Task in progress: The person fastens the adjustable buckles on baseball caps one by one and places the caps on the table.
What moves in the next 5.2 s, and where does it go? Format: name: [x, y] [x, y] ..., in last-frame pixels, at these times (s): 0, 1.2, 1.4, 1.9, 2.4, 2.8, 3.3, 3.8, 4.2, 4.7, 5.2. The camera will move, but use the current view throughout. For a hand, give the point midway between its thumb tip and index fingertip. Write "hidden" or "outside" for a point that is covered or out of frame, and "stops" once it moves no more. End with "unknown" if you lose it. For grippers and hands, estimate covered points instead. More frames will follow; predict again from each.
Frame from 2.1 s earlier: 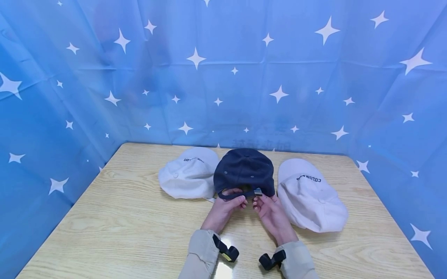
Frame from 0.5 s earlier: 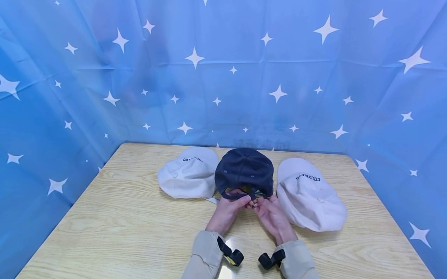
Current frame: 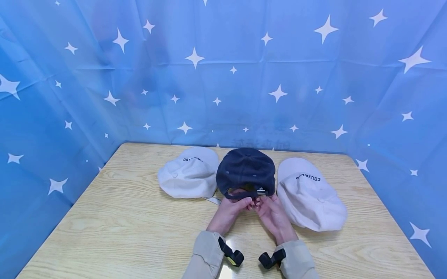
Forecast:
left hand: [256, 198] [251, 196] [251, 196] [253, 197] [255, 198] [250, 195] [249, 195] [250, 196] [251, 196] [250, 195] [246, 193]

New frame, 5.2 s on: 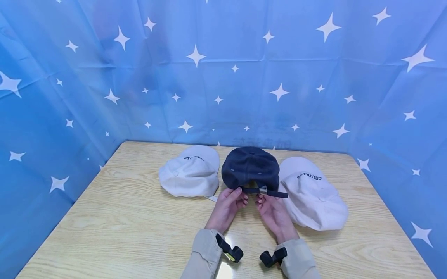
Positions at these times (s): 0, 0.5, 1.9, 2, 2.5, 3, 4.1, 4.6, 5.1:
navy baseball cap: [251, 169] [252, 169] [248, 171] [248, 171] [248, 171] [245, 172] stops
left hand: [247, 192] [247, 192] [250, 194] [251, 194] [254, 196] [256, 196] [254, 197] [253, 195] [250, 191]
right hand: [271, 194] [272, 194] [263, 195] [262, 195] [261, 195] [259, 198] [257, 197] [256, 198] [263, 193]

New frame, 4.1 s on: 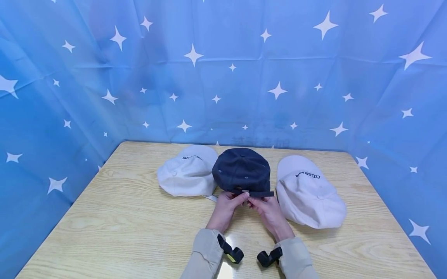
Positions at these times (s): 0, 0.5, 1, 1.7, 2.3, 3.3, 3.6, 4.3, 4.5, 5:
left hand: [252, 196] [251, 195] [249, 190] [239, 187] [237, 183] [234, 178] [232, 177] [232, 175] [232, 175] [236, 177]
right hand: [256, 196] [255, 197] [262, 192] [274, 184] [275, 182] [276, 180] stops

